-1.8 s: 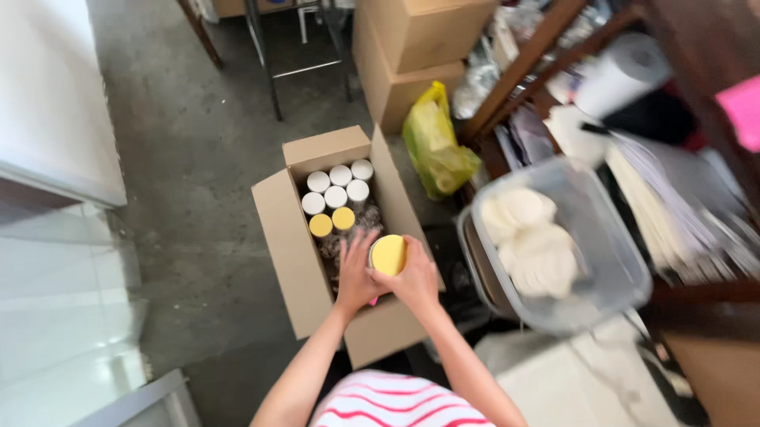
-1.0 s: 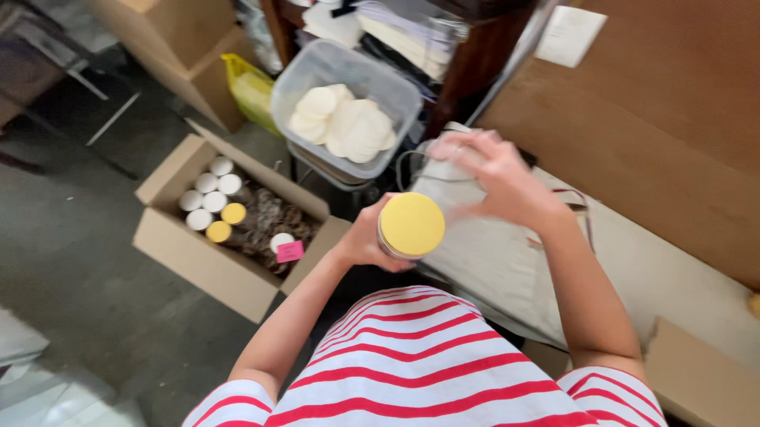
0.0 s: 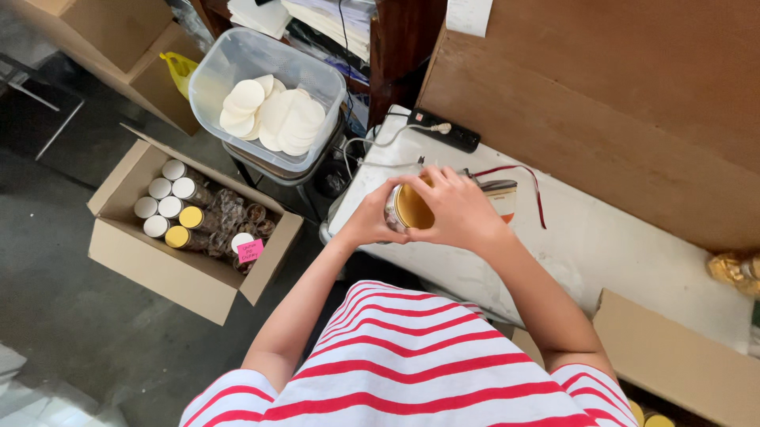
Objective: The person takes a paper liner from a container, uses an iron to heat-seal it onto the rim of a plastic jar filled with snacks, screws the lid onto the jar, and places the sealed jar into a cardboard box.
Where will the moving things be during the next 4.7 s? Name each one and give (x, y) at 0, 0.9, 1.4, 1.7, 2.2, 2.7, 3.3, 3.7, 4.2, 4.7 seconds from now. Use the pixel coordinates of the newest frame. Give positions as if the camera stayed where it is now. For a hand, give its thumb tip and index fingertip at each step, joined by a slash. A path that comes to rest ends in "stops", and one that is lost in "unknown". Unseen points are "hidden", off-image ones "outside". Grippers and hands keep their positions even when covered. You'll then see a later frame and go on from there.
yellow jar lid with white inside: (414, 204) hidden hidden (389, 272) (389, 272) (389, 272) (389, 272) (386, 279) (381, 288) (377, 296)
left hand: (413, 240)/(410, 183) (408, 218)/(384, 178) (400, 229)/(366, 181) (375, 256)/(361, 220) (358, 290)/(374, 263) (370, 297)/(379, 276) (379, 293)/(379, 282) (366, 310)/(369, 297) (369, 302)/(366, 293) (370, 294)/(365, 299)
right hand: (407, 236)/(402, 180) (413, 254)/(406, 237) (422, 254)/(426, 236) (423, 286)/(434, 271) (390, 297)/(401, 286) (389, 299)/(400, 296) (378, 295)/(382, 290) (378, 299)/(383, 289) (379, 313)/(377, 309) (370, 312)/(367, 307)

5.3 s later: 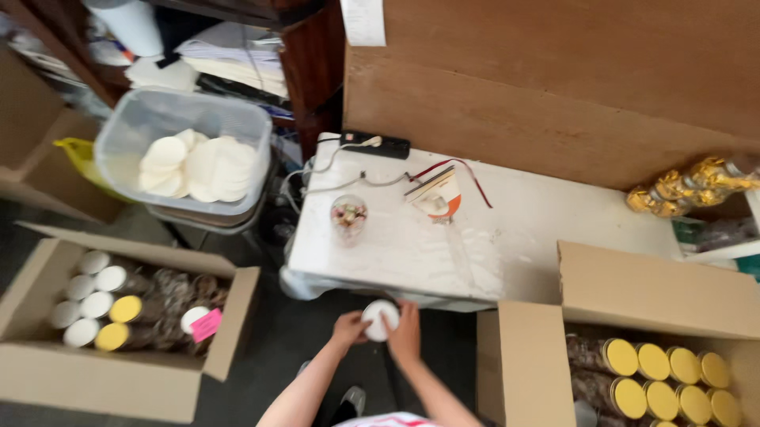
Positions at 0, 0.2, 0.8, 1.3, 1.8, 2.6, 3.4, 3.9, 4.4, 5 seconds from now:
yellow jar lid with white inside: (380, 319) (383, 301) (390, 228) (384, 220) (384, 220) (384, 220) (384, 220) (384, 220) (385, 217) (379, 214)
clear plastic bag of white liners: (221, 168) (221, 168) (221, 168) (221, 168) (221, 168) (221, 168) (221, 168) (221, 168) (221, 168) (254, 178)
left hand: (372, 320)/(371, 317) (377, 297)/(371, 294) (353, 224)/(334, 196) (368, 227)/(340, 195) (360, 224)/(323, 194) (231, 264)/(247, 248) (328, 205)/(324, 179) (369, 225)/(336, 187) (306, 211)/(278, 186) (259, 177)/(236, 167)
right hand: (382, 313)/(396, 302) (394, 293)/(397, 281) (397, 230)/(405, 236) (370, 243)/(375, 211) (369, 233)/(376, 202) (319, 178)/(320, 153) (449, 229)/(473, 231) (450, 216)/(465, 212) (388, 225)/(396, 221) (323, 159)/(323, 149)

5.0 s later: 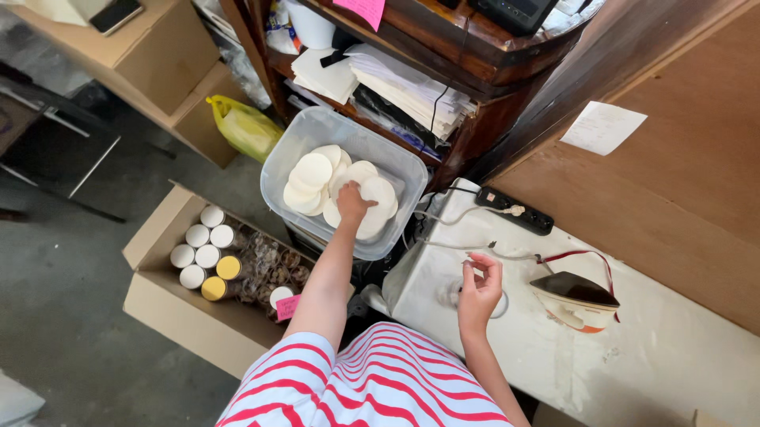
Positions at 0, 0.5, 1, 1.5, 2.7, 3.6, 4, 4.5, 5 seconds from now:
round white paper liner: hidden hidden (361, 184) (363, 190) (449, 167) (473, 288) (469, 296) stops
clear plastic bag of white liners: (370, 202) (367, 197) (355, 192) (357, 197) (358, 193) (361, 203) stops
left hand: (377, 204)/(357, 187) (366, 191)/(359, 181) (354, 186)/(346, 177) (357, 194)/(349, 182) (366, 196)/(337, 178) (454, 286)/(449, 278) (449, 293)/(443, 283) (458, 293)/(443, 285) (460, 295)/(445, 286)
right hand: (468, 265)/(473, 257) (394, 173)/(386, 159) (373, 173)/(372, 161) (382, 177)/(378, 169) (473, 169)/(474, 165) (484, 285)/(493, 277) (480, 290)/(485, 281) (482, 290)/(485, 280) (513, 290)/(495, 286)

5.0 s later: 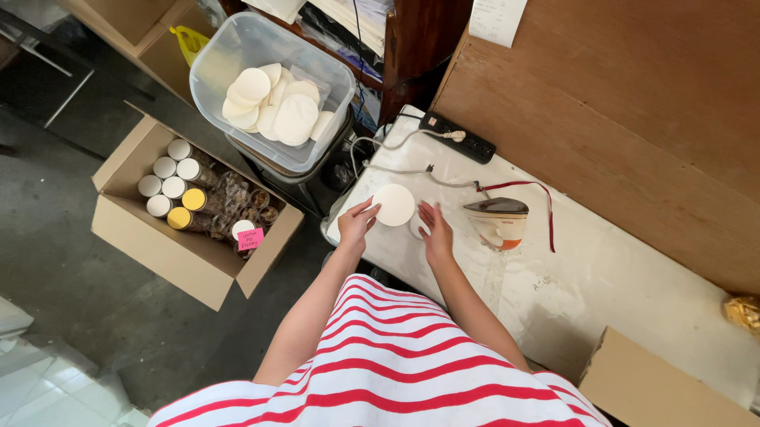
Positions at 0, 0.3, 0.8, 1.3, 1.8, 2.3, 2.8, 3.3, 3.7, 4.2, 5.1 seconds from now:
white and orange iron: (498, 223) (498, 223) (497, 220) (466, 178) (417, 211) (410, 207) (407, 204) (400, 202) (399, 203) (397, 204) (388, 212)
round white paper liner: (393, 204) (392, 204) (392, 206) (389, 204) (386, 206) (386, 206) (386, 206) (384, 206) (378, 213) stops
left hand: (383, 206)/(372, 199) (382, 205)/(372, 199) (382, 205)/(372, 199) (381, 204)/(371, 199) (379, 204)/(371, 199) (377, 205)/(372, 199) (377, 206)/(371, 199) (376, 206)/(369, 200) (346, 192)/(345, 183) (354, 203)/(352, 199) (336, 232)/(335, 225)
right hand: (436, 203)/(424, 202) (480, 248)/(512, 261) (496, 233)/(512, 229) (476, 182)/(490, 178) (412, 194)/(435, 195) (403, 197)/(427, 195) (400, 196)/(424, 191) (391, 193)/(417, 190) (390, 195)/(415, 192) (390, 196)/(414, 192) (380, 211)/(397, 199)

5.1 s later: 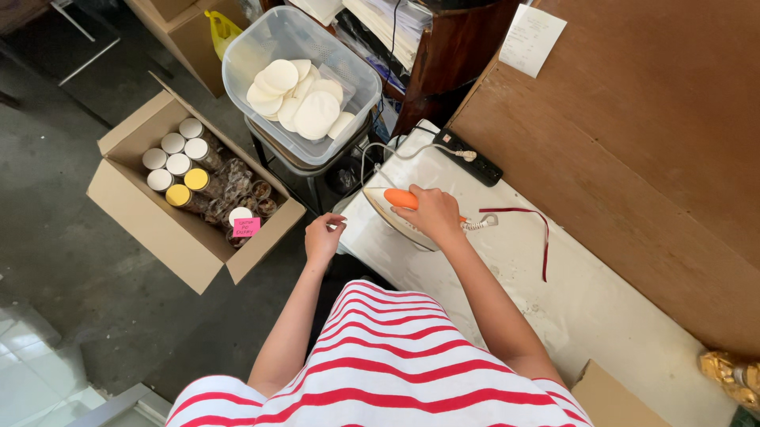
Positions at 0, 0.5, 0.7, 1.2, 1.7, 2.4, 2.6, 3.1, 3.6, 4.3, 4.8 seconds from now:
white and orange iron: (404, 213) (404, 216) (405, 217) (405, 218) (405, 219) (407, 213) (408, 211) (410, 210) (432, 203) (520, 222) (521, 247)
left hand: (345, 228)/(345, 221) (339, 228)/(339, 221) (335, 227)/(335, 219) (330, 219)/(331, 212) (328, 223)/(330, 216) (344, 221)/(341, 215) (373, 213)/(370, 211) (382, 216)/(380, 214) (380, 216)/(379, 215) (384, 212)/(377, 215) (378, 212)/(371, 217)
right hand: (395, 212)/(412, 203) (397, 219)/(411, 207) (398, 219)/(411, 207) (400, 223)/(413, 210) (398, 222)/(414, 210) (400, 206)/(420, 204) (400, 205)/(422, 204) (403, 201)/(424, 201) (424, 189)/(443, 190) (521, 231)/(527, 232) (509, 259)/(522, 261)

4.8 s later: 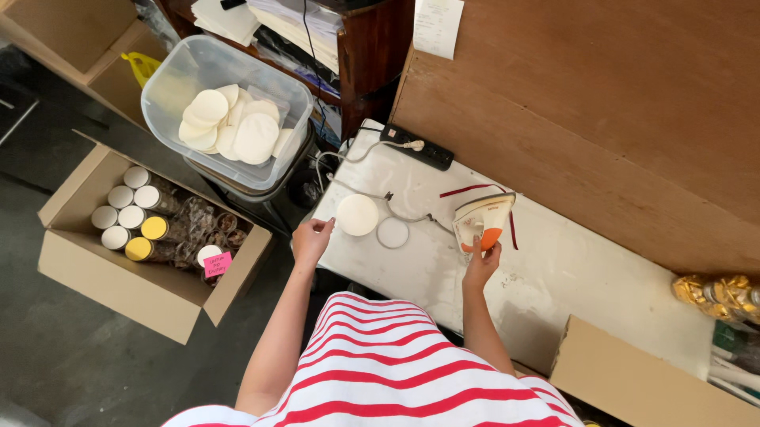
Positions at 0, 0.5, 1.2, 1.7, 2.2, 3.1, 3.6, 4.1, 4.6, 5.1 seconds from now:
clear plastic jar of snacks: (356, 219) (356, 219) (356, 219) (356, 219) (356, 219) (357, 198) (336, 197) (333, 211) (340, 207) (334, 194)
white and orange iron: (482, 223) (481, 232) (482, 233) (482, 221) (500, 199) (464, 179) (405, 139) (400, 178) (416, 179) (413, 178)
round white paper liner: (356, 215) (357, 215) (342, 226) (249, 176) (225, 144) stops
left hand: (335, 222)/(330, 228) (369, 243)/(340, 194) (353, 252)/(333, 203) (266, 194)/(228, 159) (303, 218)/(293, 167) (357, 219)/(356, 171) (344, 212)/(331, 157) (341, 223)/(322, 181) (354, 229)/(322, 166) (346, 208)/(316, 165)
right hand: (474, 237)/(487, 236) (469, 245)/(482, 248) (468, 244)/(481, 246) (476, 238)/(488, 239) (501, 216)/(527, 216) (471, 194)/(478, 197) (415, 124)/(442, 117) (407, 164)/(428, 157) (429, 162)/(445, 167) (427, 160)/(444, 166)

